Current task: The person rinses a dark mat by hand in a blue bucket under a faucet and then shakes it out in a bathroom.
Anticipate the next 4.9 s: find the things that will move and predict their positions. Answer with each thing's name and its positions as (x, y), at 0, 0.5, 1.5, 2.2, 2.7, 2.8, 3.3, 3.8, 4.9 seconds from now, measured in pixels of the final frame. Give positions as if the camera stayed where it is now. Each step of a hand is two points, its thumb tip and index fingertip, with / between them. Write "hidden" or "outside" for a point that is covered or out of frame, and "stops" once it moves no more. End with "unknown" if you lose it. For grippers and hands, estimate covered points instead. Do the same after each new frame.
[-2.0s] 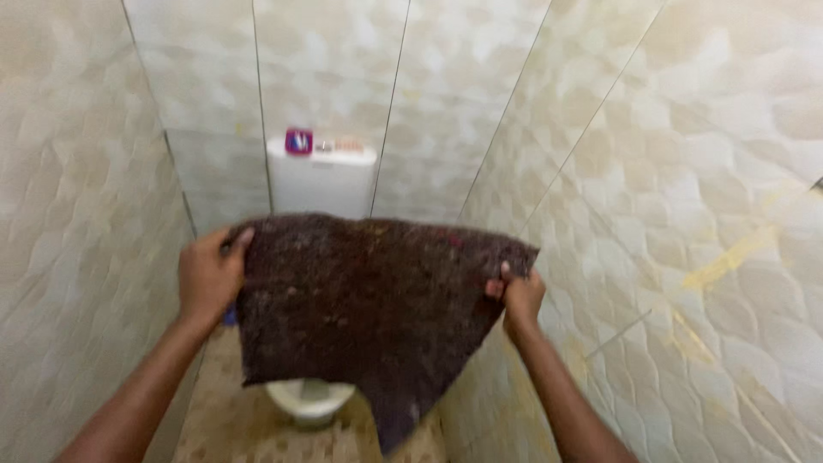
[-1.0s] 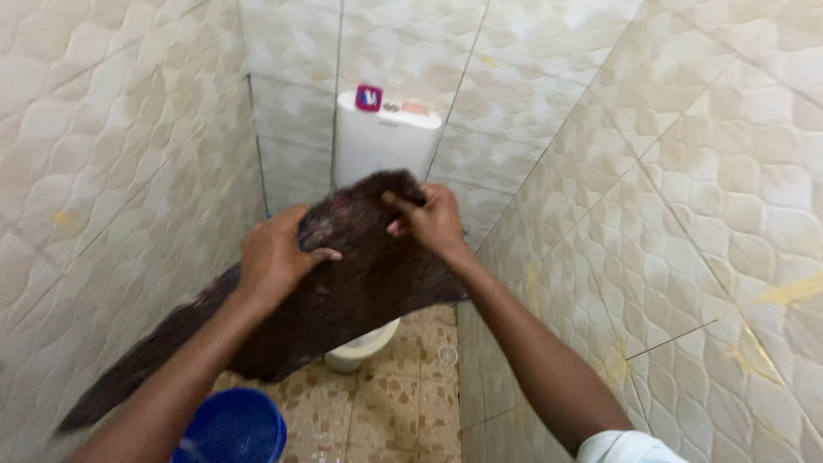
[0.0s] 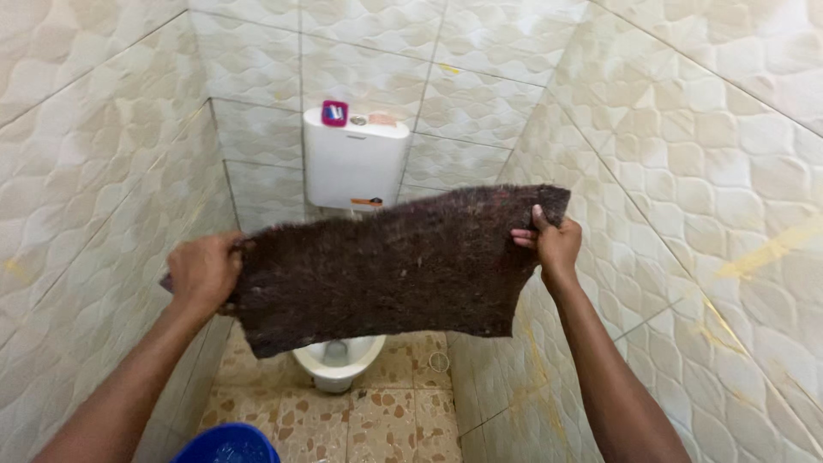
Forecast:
dark brown mat: (386, 273) (388, 248) (405, 299) (361, 303) (361, 304) (360, 303) (347, 280) (320, 320) outside
left hand: (235, 252)/(245, 239) (269, 206)/(278, 182) (305, 242)/(312, 233) (404, 238)/(416, 217) (345, 240)/(339, 234) (350, 239)/(346, 233) (229, 226)/(203, 204) (123, 319)/(106, 296) outside
right hand: (538, 206)/(533, 216) (553, 231)/(541, 240) (555, 284)/(549, 286) (418, 251)/(404, 238) (420, 240)/(420, 230) (415, 238)/(414, 238) (409, 227)/(405, 235) (392, 276)/(386, 282) (372, 447)/outside

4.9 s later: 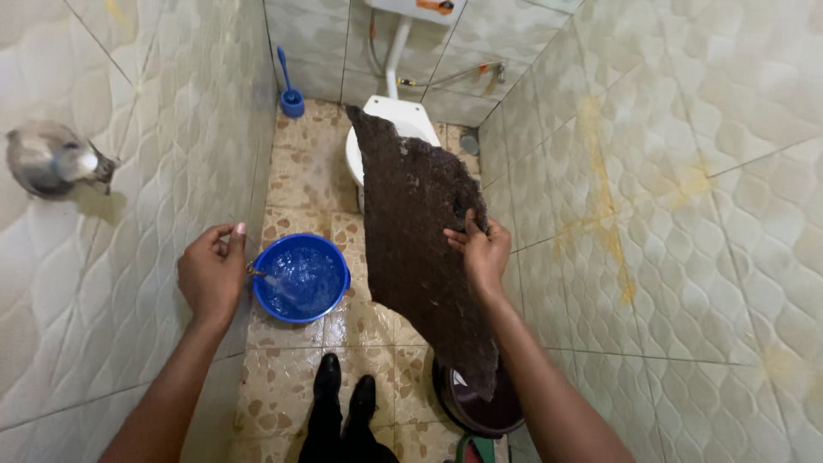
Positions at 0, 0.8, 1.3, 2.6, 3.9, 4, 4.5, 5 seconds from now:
dark brown mat: (418, 238) (394, 211) (389, 200) (399, 204) (400, 203) (401, 203) (400, 197) (419, 201)
brass faucet handle: (251, 270) (251, 270) (261, 240) (277, 239) (279, 240) (279, 242) (276, 235) (270, 226)
left hand: (242, 228)/(234, 229) (271, 276)/(267, 277) (274, 260)/(272, 257) (279, 244)/(280, 240) (278, 244)/(273, 236) (279, 246)/(276, 237) (290, 238)/(281, 225) (369, 182)/(363, 148)
right hand: (471, 209)/(462, 224) (441, 212)/(437, 213) (432, 198)/(427, 207) (435, 197)/(431, 204) (438, 199)/(434, 210) (438, 201)/(433, 207) (441, 201)/(436, 204) (477, 205)/(465, 210)

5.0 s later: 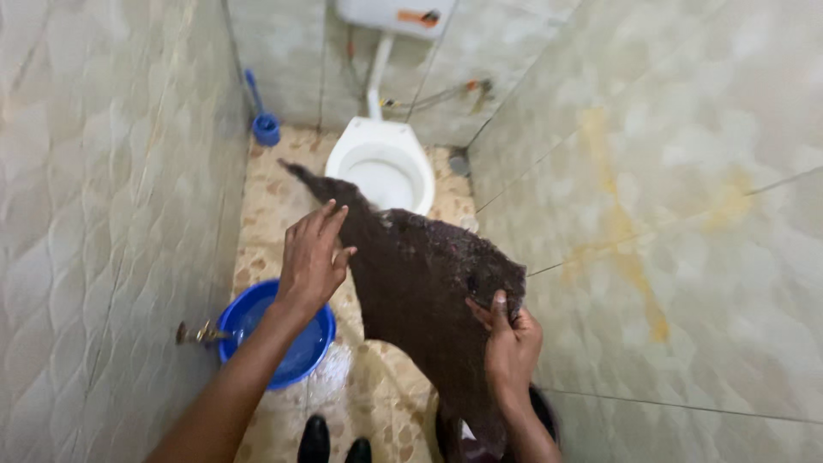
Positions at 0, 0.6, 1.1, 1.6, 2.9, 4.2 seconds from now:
dark brown mat: (418, 283) (556, 319) (628, 208) (642, 110) (571, 163) (594, 166)
left hand: (350, 252)/(341, 208) (363, 218)/(355, 201) (489, 59)/(456, 63) outside (464, 51)/(461, 50) (679, 38)/(677, 23)
right hand: (500, 294)/(482, 296) (773, 308)/(721, 308) outside (821, 81)/(779, 96) (711, 132)/(696, 154) (648, 96)/(692, 48)

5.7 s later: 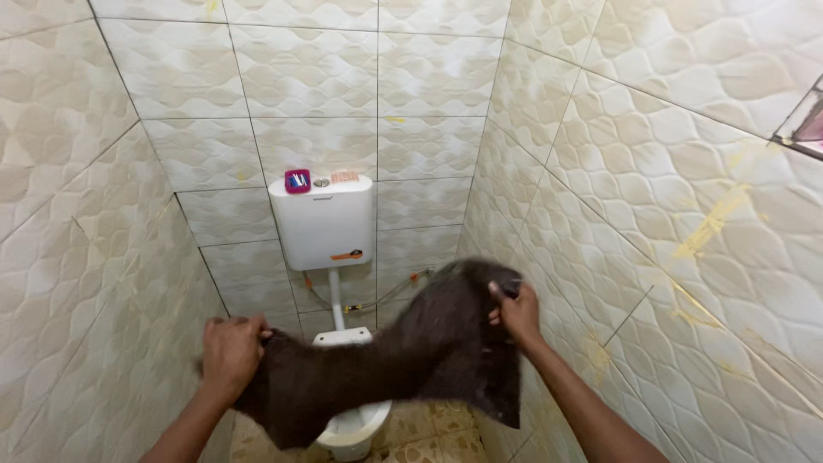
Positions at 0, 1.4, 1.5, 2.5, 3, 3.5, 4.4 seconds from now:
dark brown mat: (386, 360) (440, 343) (440, 355) (432, 312) (446, 262) (505, 157) (513, 149)
left hand: (258, 338)/(260, 335) (388, 300)/(408, 254) (391, 309)/(416, 255) (340, 280)/(324, 275) (341, 216)/(332, 209) outside outside
right hand: (505, 280)/(509, 291) (444, 313)/(428, 309) (454, 321)/(438, 319) (555, 249)/(555, 232) (577, 225)/(576, 219) outside outside

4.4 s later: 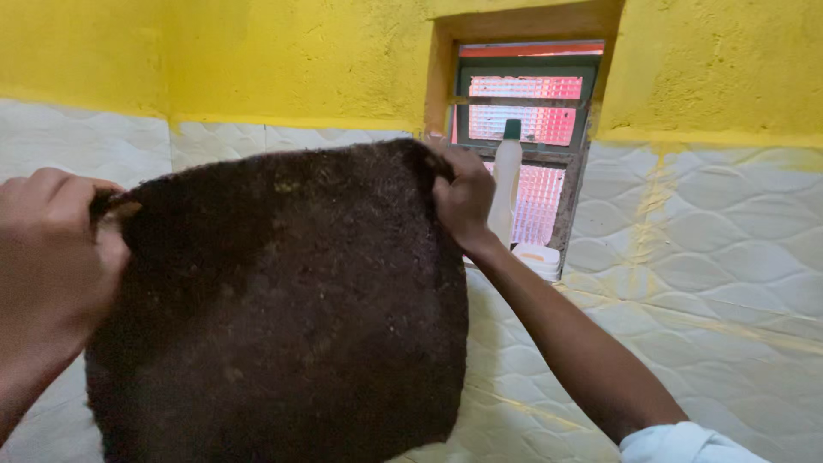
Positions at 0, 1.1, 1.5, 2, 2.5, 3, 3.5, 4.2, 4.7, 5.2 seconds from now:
dark brown mat: (276, 306) outside outside outside outside outside outside outside outside outside
left hand: (99, 215)/(105, 209) outside outside outside outside outside outside outside outside outside
right hand: (443, 174)/(434, 154) (288, 366)/(265, 365) (275, 366)/(261, 365) outside outside outside (265, 458)/(244, 452) outside outside outside

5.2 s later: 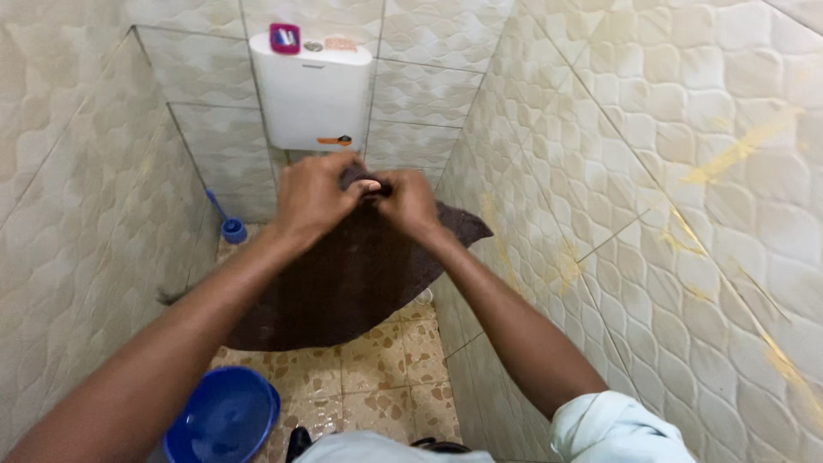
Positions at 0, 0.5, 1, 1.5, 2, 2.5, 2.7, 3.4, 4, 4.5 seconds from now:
dark brown mat: (345, 277) (361, 229) (397, 169) (386, 167) (381, 213) (380, 225) (398, 224) (359, 232) (380, 256) (365, 242)
left hand: (370, 187)/(365, 180) (256, 250)/(238, 239) (251, 174)/(247, 174) (227, 114)/(240, 108) (231, 167)/(238, 155) (252, 212)/(271, 191) (254, 213)/(264, 192) (254, 203)/(262, 185) (255, 214)/(264, 209) (359, 180)/(369, 178)
right hand: (366, 198)/(366, 180) (428, 121)/(430, 115) (551, 85)/(558, 85) (581, 103)/(584, 105) (532, 158)/(536, 148) (539, 195)/(542, 178) (552, 201)/(560, 187) (547, 206)/(546, 196) (525, 227)/(525, 222) (418, 200)/(446, 158)

